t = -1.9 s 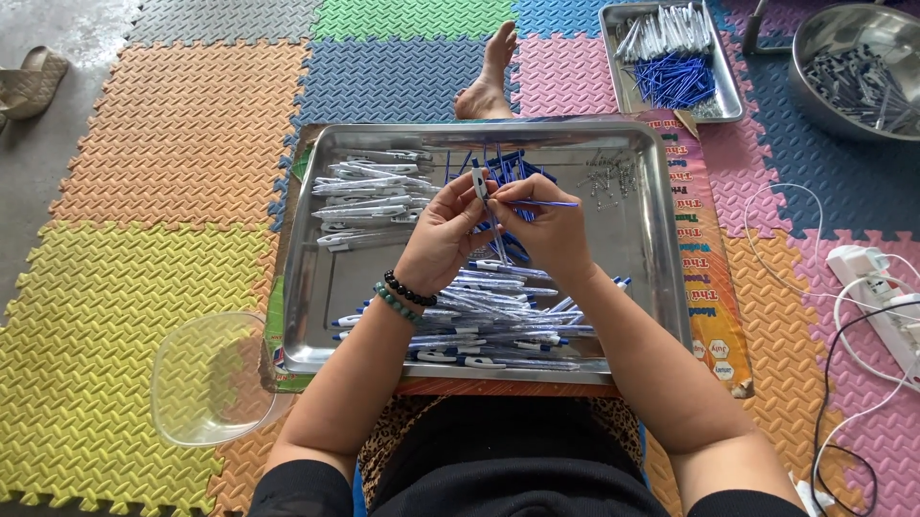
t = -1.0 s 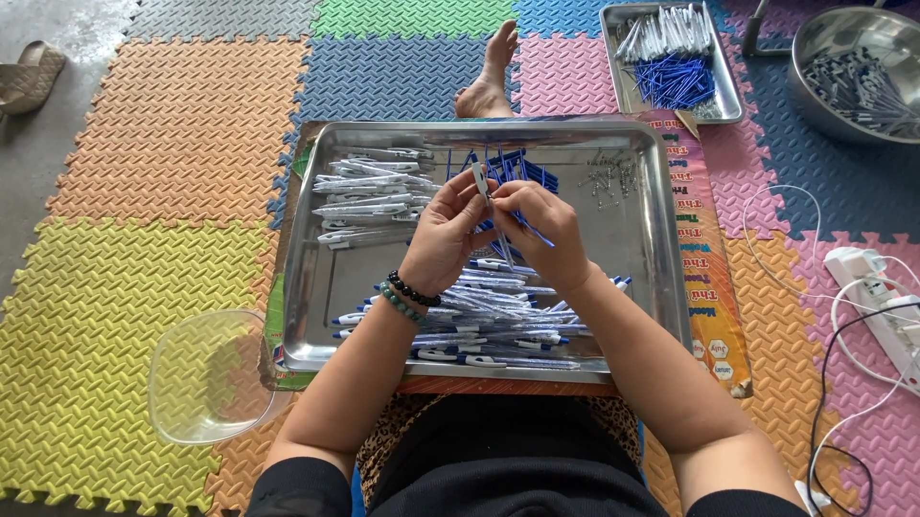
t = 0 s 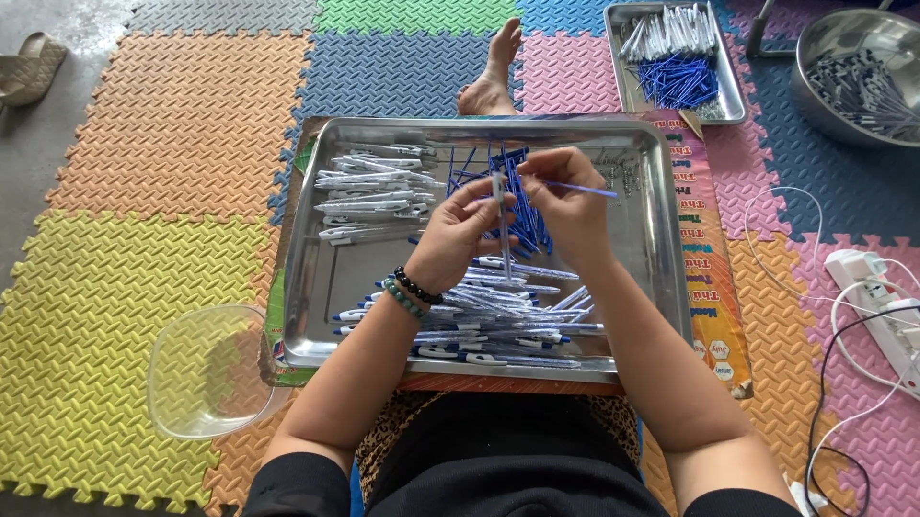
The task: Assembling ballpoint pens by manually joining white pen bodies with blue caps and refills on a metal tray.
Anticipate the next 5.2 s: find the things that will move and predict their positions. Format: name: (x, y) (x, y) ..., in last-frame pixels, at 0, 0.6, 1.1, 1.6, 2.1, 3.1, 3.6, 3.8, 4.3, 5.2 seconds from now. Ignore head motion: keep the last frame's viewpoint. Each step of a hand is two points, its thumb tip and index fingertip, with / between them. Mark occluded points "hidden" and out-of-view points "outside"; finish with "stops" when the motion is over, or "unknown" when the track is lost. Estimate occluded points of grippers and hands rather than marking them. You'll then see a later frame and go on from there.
white pen body: (503, 224) (499, 236) (488, 251) (474, 217) (456, 210) (387, 151) stops
thin blue refill: (575, 187) (585, 163) (620, 151) (566, 168) (520, 183) (633, 132) (638, 132) (635, 131) (555, 179) (537, 194)
white pen body: hidden hidden hidden hidden hidden (532, 270) (532, 270) (530, 266) (502, 218) (497, 221)
left hand: (491, 199)/(498, 178) (500, 215)/(513, 201) (495, 229)/(510, 212) (475, 194)/(492, 184) (465, 191)/(482, 185) (414, 184)/(420, 172) (490, 272)/(487, 263) (487, 270)/(486, 260) (478, 180)/(486, 167) (474, 184)/(484, 167)
right hand: (522, 177)/(530, 168) (533, 160)/(533, 170) (590, 137)/(577, 138) (526, 173)/(514, 171) (551, 162)/(535, 177) (622, 139)/(628, 141) (626, 133)/(619, 135) (589, 147)/(602, 140) (512, 195)/(519, 189) (498, 207)/(505, 202)

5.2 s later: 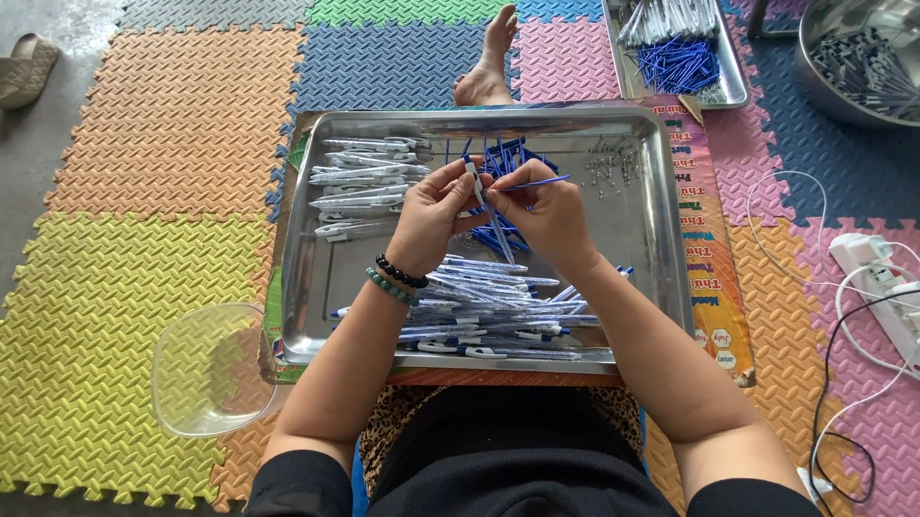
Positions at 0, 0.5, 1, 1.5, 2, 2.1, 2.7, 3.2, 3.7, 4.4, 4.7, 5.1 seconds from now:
thin blue refill: (529, 184) (515, 214) (546, 165) (579, 144) (553, 156) (547, 159) (518, 173) (519, 174) (555, 157) (600, 135) (592, 123) (586, 135)
white pen body: (490, 213) (486, 217) (489, 242) (470, 243) (464, 222) (461, 219) (444, 220) (436, 212) (343, 140) (371, 144) stops
short blue pen plunger: (467, 149) (469, 154) (512, 190) (556, 228) stops
left hand: (465, 175)/(476, 157) (464, 176)/(476, 167) (490, 199)/(500, 195) (475, 199)/(486, 187) (474, 195)/(483, 192) (473, 197)/(482, 193) (467, 190)/(478, 186) (458, 183)/(470, 179) (366, 143)/(375, 133) (448, 246)/(452, 243) (438, 283)/(437, 272) (454, 231)/(460, 218)
right hand: (490, 198)/(497, 193) (482, 202)/(479, 196) (502, 175)/(505, 186) (534, 156)/(540, 175) (499, 191)/(486, 206) (495, 190)/(487, 204) (519, 171)/(503, 175) (515, 175)/(505, 182) (461, 213)/(462, 210) (597, 150)/(601, 146) (583, 123)/(565, 146) (550, 146)/(546, 151)

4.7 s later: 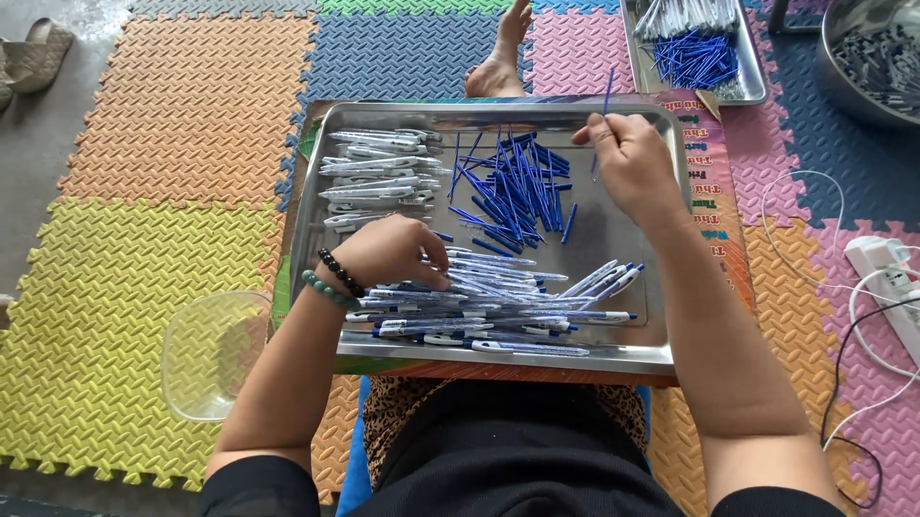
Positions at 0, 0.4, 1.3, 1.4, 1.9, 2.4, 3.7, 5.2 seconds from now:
thin blue refill: (602, 119) (596, 131) (544, 176) (544, 177) (539, 181) (519, 216) (564, 170) hidden
white pen body: hidden (479, 233) (497, 214) (498, 215) (497, 216) (498, 219) (500, 242) (473, 232)
left hand: (443, 280)/(442, 268) (460, 227)/(467, 214) (479, 175)/(479, 154) (480, 176)/(480, 154) (482, 178)/(480, 157) (483, 177)/(480, 162) (504, 199)/(507, 194) (480, 192)/(492, 183)
right hand: (594, 119)/(574, 142) (560, 143)/(555, 147) (498, 197)/(508, 187) (496, 198)/(507, 188) (498, 201)/(507, 192) (492, 207)/(494, 206) (511, 177)/(514, 186) (521, 176)/(526, 158)

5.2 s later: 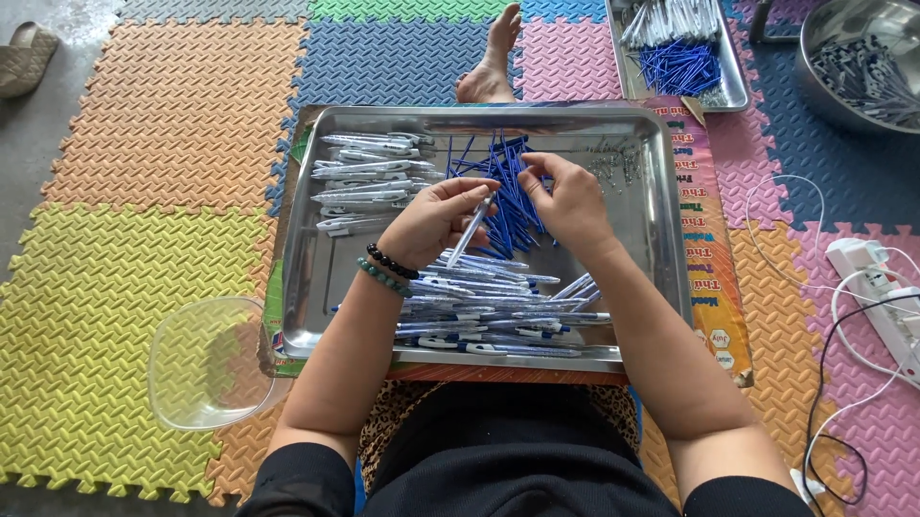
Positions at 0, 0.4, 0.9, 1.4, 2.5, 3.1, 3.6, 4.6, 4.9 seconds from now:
thin blue refill: hidden hidden hidden hidden (537, 159) (633, 129) (648, 122) (542, 166) (536, 175)
white pen body: (470, 230) (448, 222) (463, 181) (468, 178) (448, 155) (367, 143) stops
white pen body: hidden hidden hidden hidden hidden hidden (479, 263) (481, 217) (482, 218)
left hand: (477, 191)/(489, 182) (477, 197)/(486, 188) (468, 170)/(485, 170) (466, 168)/(481, 168) (417, 143)/(443, 144) (360, 148)/(298, 129) (451, 273)/(451, 256) (462, 171)/(468, 153) (465, 172)/(478, 156)
right hand: (517, 176)/(521, 158) (502, 192)/(491, 198) (507, 187)/(498, 200) (515, 178)/(506, 192) (566, 144)/(546, 148) (633, 118)/(626, 127) (647, 114)/(641, 122) (505, 185)/(511, 179) (495, 196)/(503, 188)

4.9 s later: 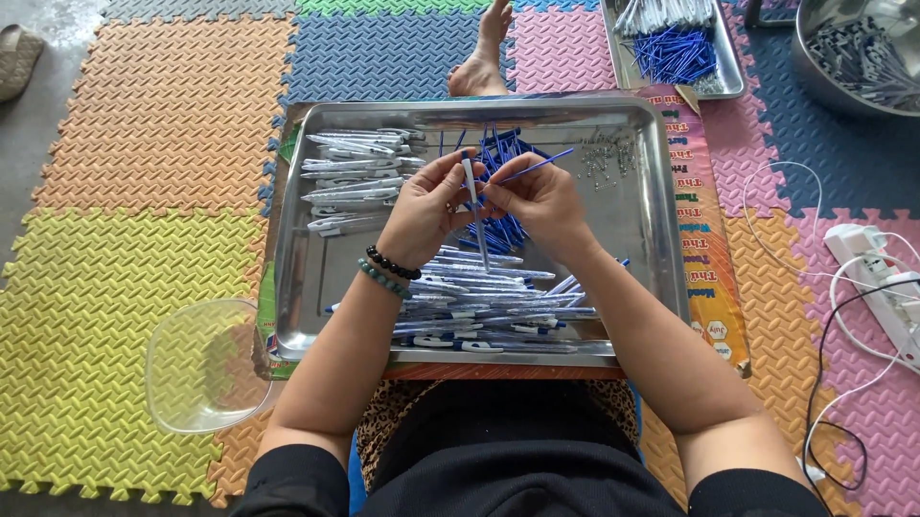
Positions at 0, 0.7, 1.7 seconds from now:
white pen body: (476, 213) (478, 213) (486, 236)
left hand: (458, 166)/(470, 149) (459, 173)/(471, 152) (484, 190)/(485, 157)
right hand: (488, 190)/(495, 182) (480, 193)/(486, 184) (502, 170)/(498, 181)

